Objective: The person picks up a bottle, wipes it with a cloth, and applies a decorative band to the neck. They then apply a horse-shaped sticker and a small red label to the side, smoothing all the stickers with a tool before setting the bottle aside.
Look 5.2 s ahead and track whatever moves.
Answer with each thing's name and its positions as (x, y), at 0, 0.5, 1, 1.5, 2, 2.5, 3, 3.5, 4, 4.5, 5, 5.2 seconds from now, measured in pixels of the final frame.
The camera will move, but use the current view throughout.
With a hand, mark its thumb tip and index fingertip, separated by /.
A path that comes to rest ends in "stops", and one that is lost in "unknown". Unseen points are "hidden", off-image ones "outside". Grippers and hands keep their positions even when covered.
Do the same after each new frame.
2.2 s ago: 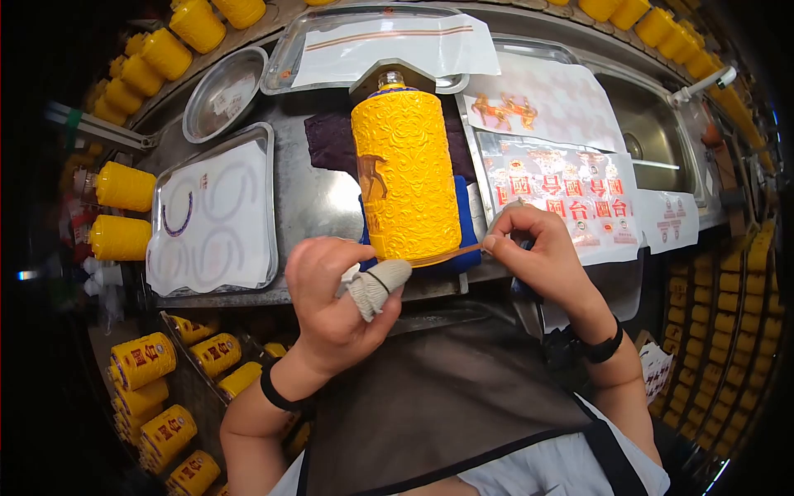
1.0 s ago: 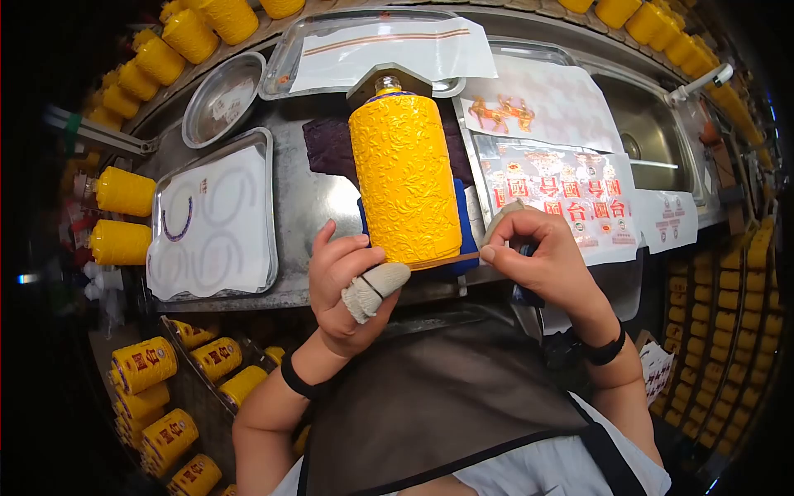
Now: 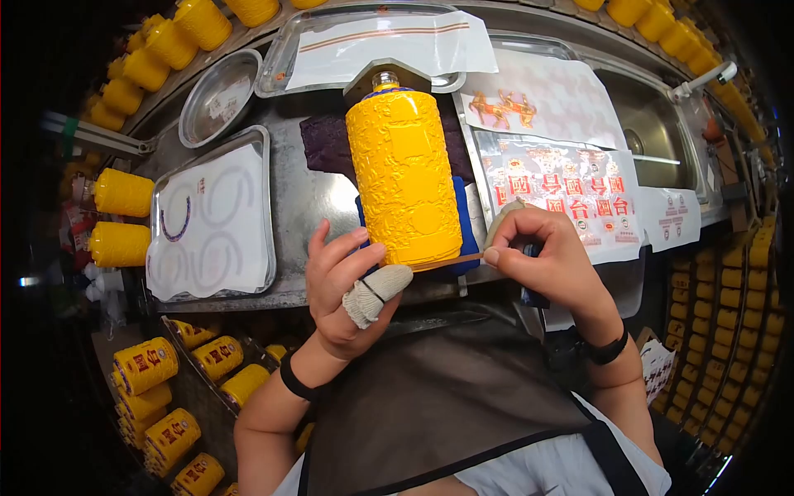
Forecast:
thin gold decal band: (443, 262) (431, 266) (446, 259) (440, 261) (441, 261) (440, 262) (423, 268) (438, 261) (423, 267) (426, 266) (424, 264) (432, 263)
dark blue scraper: (532, 295) (511, 297) (511, 304) (511, 305) (503, 298) (507, 299) (494, 264) (498, 299) (496, 261) (485, 262) stops
left hand: (398, 275)/(396, 263) (404, 272)/(388, 257) (418, 273)/(417, 264) (410, 276)/(408, 266) (418, 272)/(419, 263) (417, 277)/(416, 265) (400, 272)/(390, 256) (413, 271)/(426, 269) (397, 274)/(372, 251) (401, 274)/(397, 261) (403, 274)/(402, 262) (404, 275)/(408, 265)
right hand: (490, 257)/(501, 258) (471, 259)/(482, 258) (468, 256)/(478, 255) (464, 256)/(474, 255) (464, 257)/(473, 256) (463, 256)/(475, 255) (456, 268)/(464, 265) (464, 259)/(473, 257) (456, 263)/(468, 258) (443, 265)/(464, 247) stops

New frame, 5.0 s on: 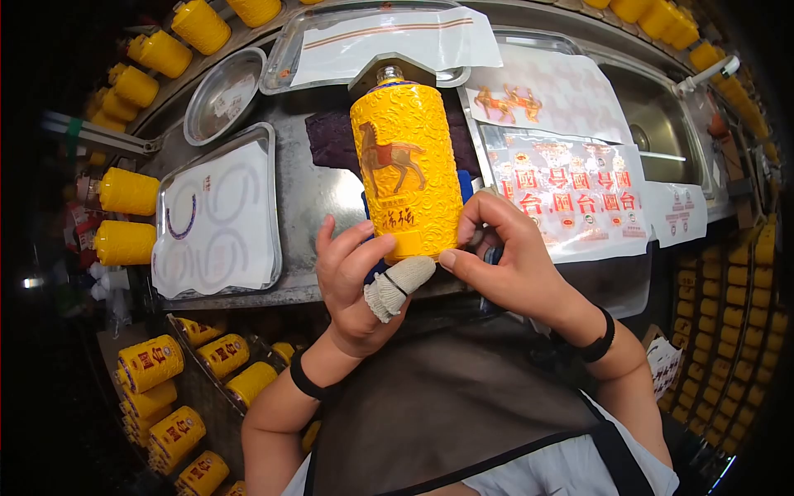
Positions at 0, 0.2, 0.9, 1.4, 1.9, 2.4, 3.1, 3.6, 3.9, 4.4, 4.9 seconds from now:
red Chinese character decal: (624, 190) (624, 190) (624, 190) (624, 190) (624, 190) (624, 190) (627, 187) (630, 181) (634, 176) (636, 152) (647, 124)
dark blue scraper: (493, 255) (496, 254) (520, 252) hidden hidden hidden (645, 200) (649, 202) (657, 199) (651, 172) (674, 178)
left hand: (409, 268)/(408, 254) (410, 268)/(415, 258) (436, 269)/(440, 232) (428, 249)/(430, 200) (394, 256)/(354, 201) (425, 251)/(372, 187) stops
right hand: (447, 257)/(467, 240) (451, 256)/(468, 239) (496, 253)/(490, 238) (489, 269)/(471, 258) (482, 261)/(468, 250) (503, 269)/(491, 250) (627, 167)/(643, 170) (645, 165)/(649, 169) (650, 156)/(654, 157) (642, 146)/(648, 149) (666, 123)/(669, 123)

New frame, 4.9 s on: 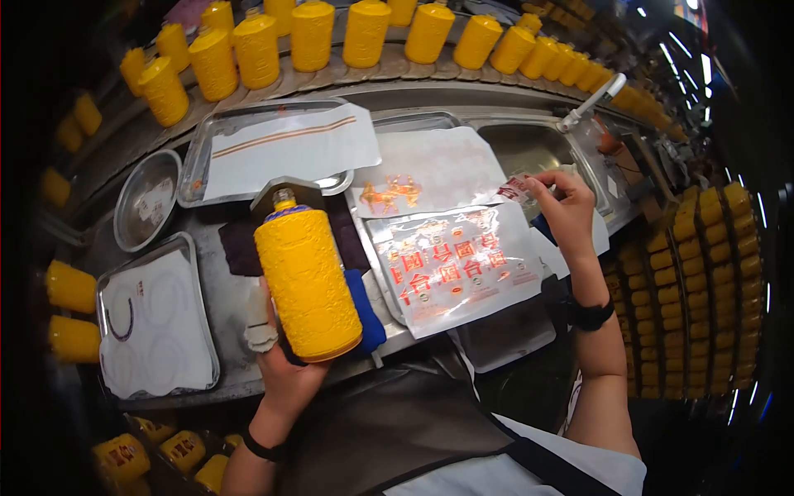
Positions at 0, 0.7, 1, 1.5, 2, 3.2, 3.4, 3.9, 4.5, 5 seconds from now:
yellow embossed bottle: (306, 280) (303, 283) (292, 285) (295, 281) (290, 280) (290, 274) (284, 272) (290, 275) stops
thin gold decal band: (331, 352) (325, 353) (317, 356) (320, 354) (313, 353) (310, 347) (302, 345) (310, 348) stops
red Chinese character decal: (512, 190) (304, 299) (300, 275) (303, 273) (301, 273) (303, 275) (297, 273) (303, 275) stops
dark blue scraper: (545, 228) (357, 282) (342, 248) (335, 252) hidden hidden hidden hidden (357, 272) (348, 276)
left hand: (341, 341)/(267, 284) (331, 350)/(262, 288) (292, 306)/(248, 253) (297, 292)/(257, 248) (290, 292)/(258, 248) (297, 296)/(264, 253) unknown
right hand: (531, 183)/(535, 181) (307, 269)/(314, 255) (289, 239)/(296, 229) (293, 224)/(299, 210) (311, 293)/(281, 244) (307, 292)/(278, 234) (308, 293)/(278, 233) (310, 293)/(281, 234) (305, 233)/(312, 211) (292, 235)/(309, 213)

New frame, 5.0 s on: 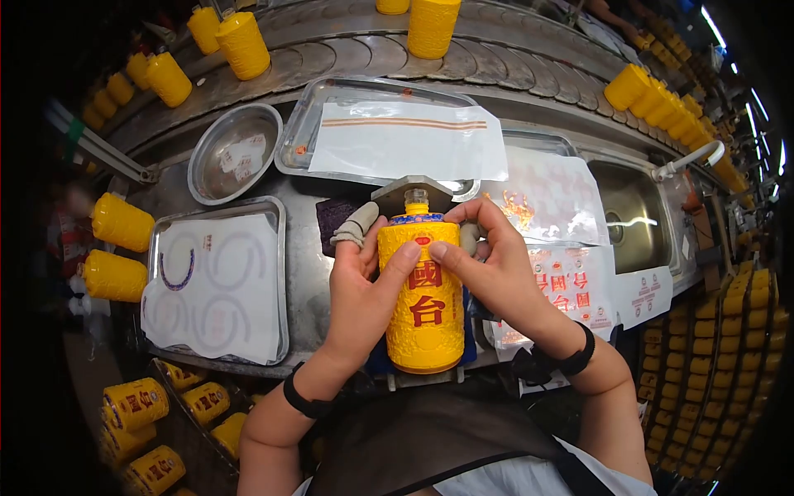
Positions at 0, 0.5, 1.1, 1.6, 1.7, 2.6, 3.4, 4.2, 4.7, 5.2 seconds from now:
left hand: (409, 247)/(378, 211) (411, 245)/(381, 211) (401, 262)/(367, 225) unknown
right hand: (434, 248)/(450, 225) (435, 243)/(452, 225) (458, 254)/(457, 225) (453, 300)/(464, 246) (453, 300)/(463, 246) (449, 277)/(463, 235) (439, 272)/(462, 234) (459, 275)/(465, 238) (455, 292)/(464, 249) (453, 307)/(464, 256)

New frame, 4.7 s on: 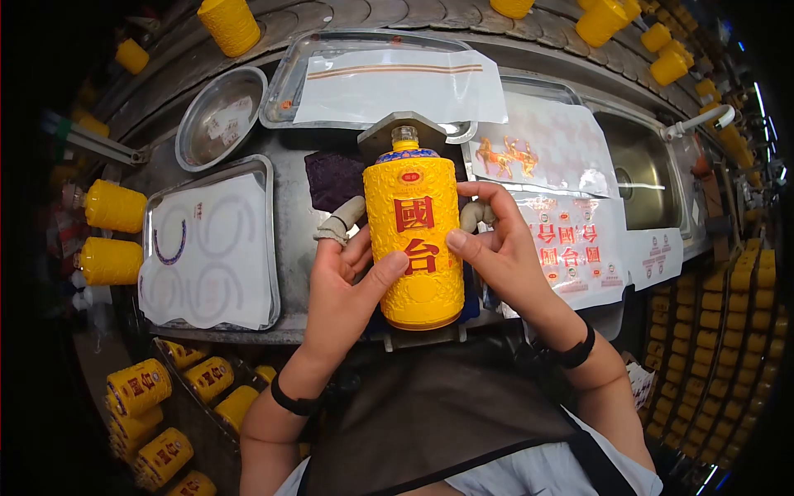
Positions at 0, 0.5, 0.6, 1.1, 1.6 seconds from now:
dark blue scraper: hidden hidden hidden (515, 261) (432, 244)
left hand: (402, 255)/(367, 203) (402, 266)/(366, 211) (401, 266)/(366, 210) (412, 272)/(369, 210) (420, 270)/(363, 200)
right hand: (450, 237)/(460, 191) (449, 254)/(461, 199) (448, 254)/(460, 199) (495, 207)/(489, 191) (427, 243)/(425, 212)

